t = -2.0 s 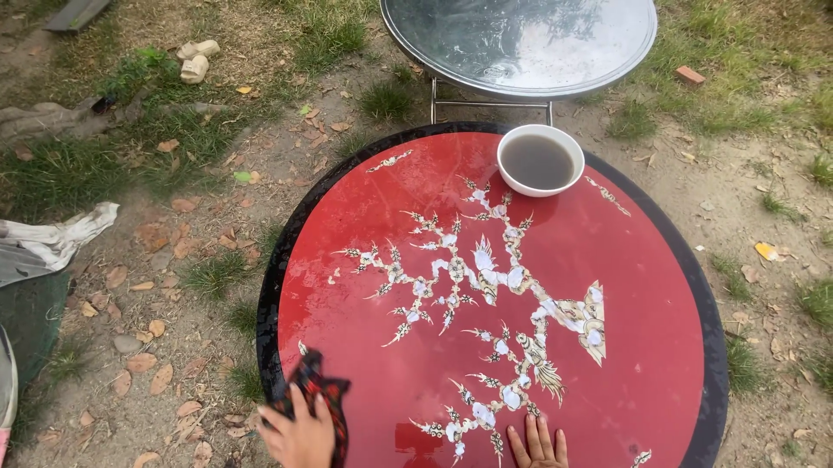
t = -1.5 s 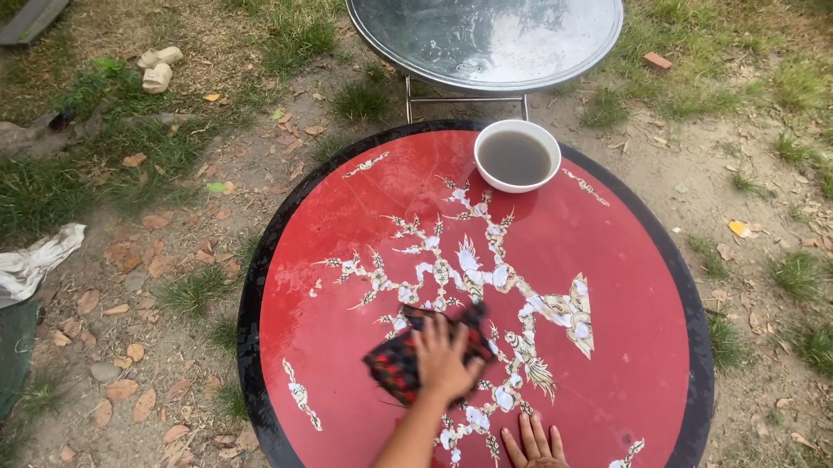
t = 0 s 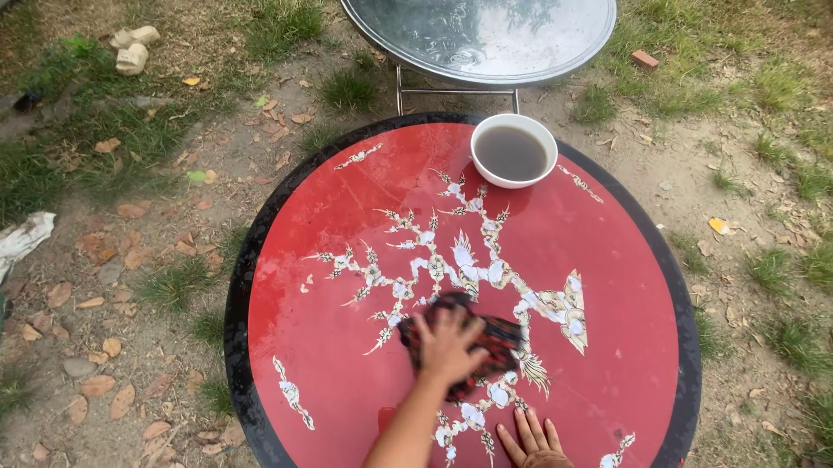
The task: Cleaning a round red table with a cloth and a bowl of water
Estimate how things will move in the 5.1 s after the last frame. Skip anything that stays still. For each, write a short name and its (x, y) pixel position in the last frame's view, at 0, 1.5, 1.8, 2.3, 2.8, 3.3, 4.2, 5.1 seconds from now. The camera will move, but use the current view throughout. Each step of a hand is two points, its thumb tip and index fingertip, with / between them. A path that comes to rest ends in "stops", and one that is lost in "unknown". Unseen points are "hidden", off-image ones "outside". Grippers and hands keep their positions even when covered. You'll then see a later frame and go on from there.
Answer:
black and red patterned cloth: (461, 344) (513, 447) (593, 430) (534, 435) (669, 367) (612, 302) (659, 249) (541, 251)
left hand: (486, 347)/(477, 316) (400, 418)/(383, 386) (415, 416)/(395, 383) (428, 410)/(397, 387) (563, 414)/(502, 370) (576, 423)/(504, 365) (573, 419)/(503, 366) (584, 412)/(511, 364)
right hand: outside/(499, 426) (487, 462)/(483, 429) (547, 416)/(565, 392) (509, 457)/(501, 420) (644, 368)/(648, 345) (581, 306)/(582, 287) (663, 235)/(675, 234) (520, 268)/(511, 250)

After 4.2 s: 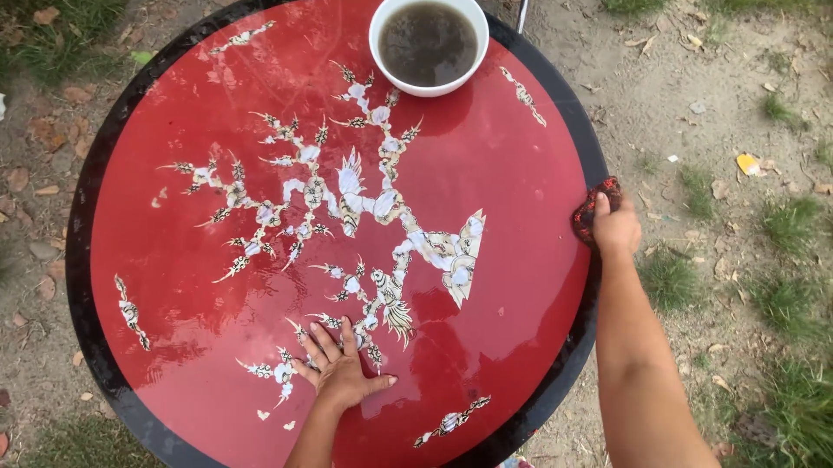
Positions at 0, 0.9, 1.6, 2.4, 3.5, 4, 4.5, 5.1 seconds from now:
black and red patterned cloth: (595, 213) (421, 201) (563, 140) (565, 302) (362, 366) (461, 327) (356, 311) (330, 271)
left hand: (395, 382)/(342, 318) (402, 380)/(349, 318) (401, 378)/(349, 318) (384, 370)/(331, 309) (299, 415)/(297, 355) (263, 406)/(246, 344) (261, 418)/(246, 343) (256, 426)/(245, 345)
right hand: (601, 196)/(626, 196) (384, 219)/(389, 195) (539, 135)/(557, 123) (570, 292)/(602, 285) (331, 376)/(343, 350) (419, 299)/(453, 288) (321, 317)/(336, 299) (293, 276)/(303, 257)

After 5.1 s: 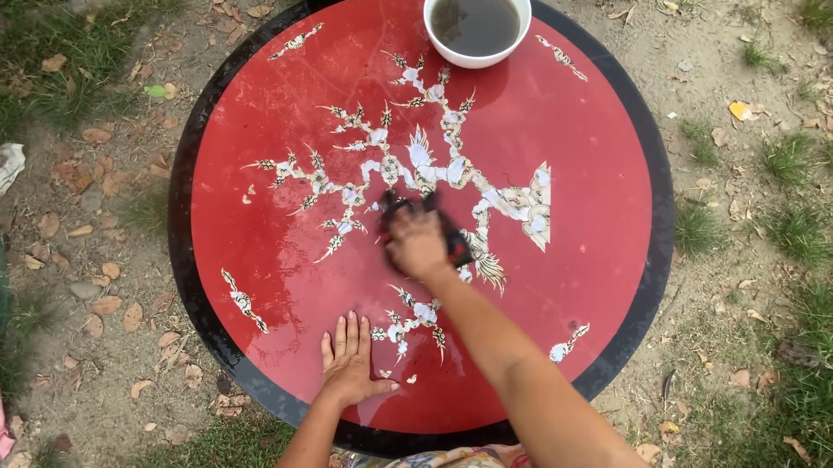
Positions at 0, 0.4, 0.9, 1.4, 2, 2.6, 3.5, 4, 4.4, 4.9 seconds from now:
black and red patterned cloth: (423, 234) (446, 225) (465, 362) (493, 317) (567, 309) (570, 302) (522, 313) (461, 309) (336, 369) (428, 251)
left hand: (398, 386)/(363, 318) (400, 386)/(364, 319) (398, 386)/(362, 321) (397, 377)/(368, 328) (400, 390)/(368, 330) (401, 391)/(369, 331) (399, 394)/(370, 334) (357, 363)/(352, 333) (280, 318)/(265, 296) (284, 321)/(269, 297)
right hand: (391, 245)/(394, 227) (421, 227)/(424, 215) (442, 375)/(440, 349) (459, 325)/(473, 298) (540, 305)/(558, 288) (542, 304)/(557, 284) (486, 314)/(503, 289) (431, 315)/(442, 288) (312, 394)/(311, 359) (395, 251)/(415, 229)

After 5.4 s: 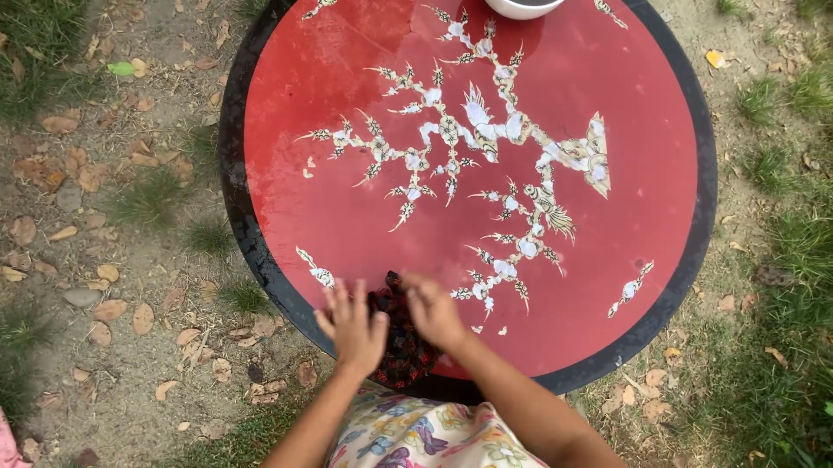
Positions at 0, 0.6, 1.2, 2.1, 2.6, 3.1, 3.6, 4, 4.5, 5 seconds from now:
black and red patterned cloth: (401, 335) (301, 283) (416, 221) (425, 183) (259, 148) (318, 295) (266, 124) (436, 111) (262, 63) (368, 9)
left hand: (385, 311)/(366, 281) (320, 270)/(294, 248) (455, 241)/(461, 216) (469, 199)/(468, 172) (283, 137)/(260, 120) (334, 283)/(311, 266) (301, 94)/(272, 79) (479, 123)/(479, 102) (264, 26)/(239, 25) (419, 17)/outside
right hand: (409, 295)/(400, 279) (463, 241)/(478, 220) (469, 240)/(477, 216) (471, 238)/(479, 217) (478, 238)/(487, 216) (482, 236)/(491, 214) stops

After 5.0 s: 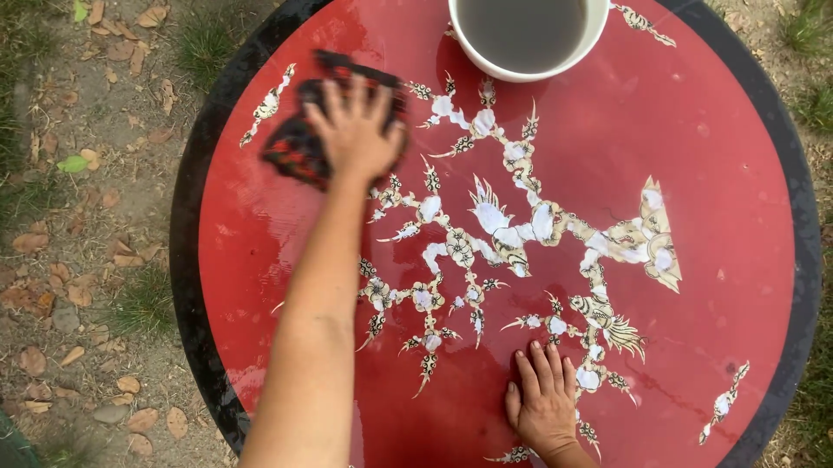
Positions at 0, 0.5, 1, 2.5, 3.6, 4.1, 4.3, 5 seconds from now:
black and red patterned cloth: (332, 124) (377, 277) (237, 251) outside outside outside outside (621, 413)
left hand: (400, 125)/(382, 90) (419, 299)/(420, 262) (262, 242)/(240, 217) outside outside outside outside outside
right hand: (513, 384)/(520, 353) (515, 381)/(523, 351) (517, 383)/(524, 354) outside outside outside outside/(608, 462) (580, 404)/(603, 377)

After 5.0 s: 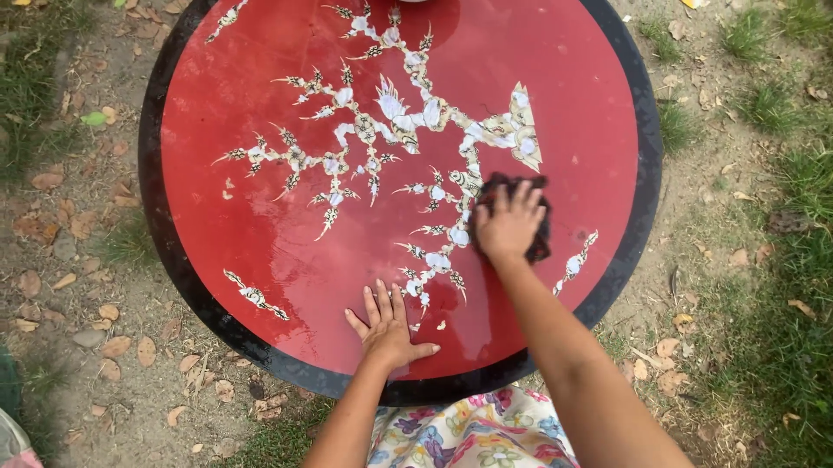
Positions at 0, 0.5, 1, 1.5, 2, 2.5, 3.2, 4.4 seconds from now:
black and red patterned cloth: (510, 218) (465, 183) (383, 174) (452, 143) (448, 263) (551, 279) (565, 280) (618, 136)
left hand: (436, 351)/(392, 286) (437, 346)/(393, 282) (440, 341)/(396, 279) (443, 344)/(398, 282) (437, 349)/(392, 284) (428, 352)/(386, 286) (441, 324)/(402, 275) (551, 205)/(483, 165)
right hand: (475, 212)/(494, 190) (440, 185)/(443, 162) (356, 189)/(355, 170) (424, 148)/(429, 125) (424, 280)/(423, 250) (523, 267)/(540, 248) (548, 273)/(555, 252) (598, 136)/(610, 108)

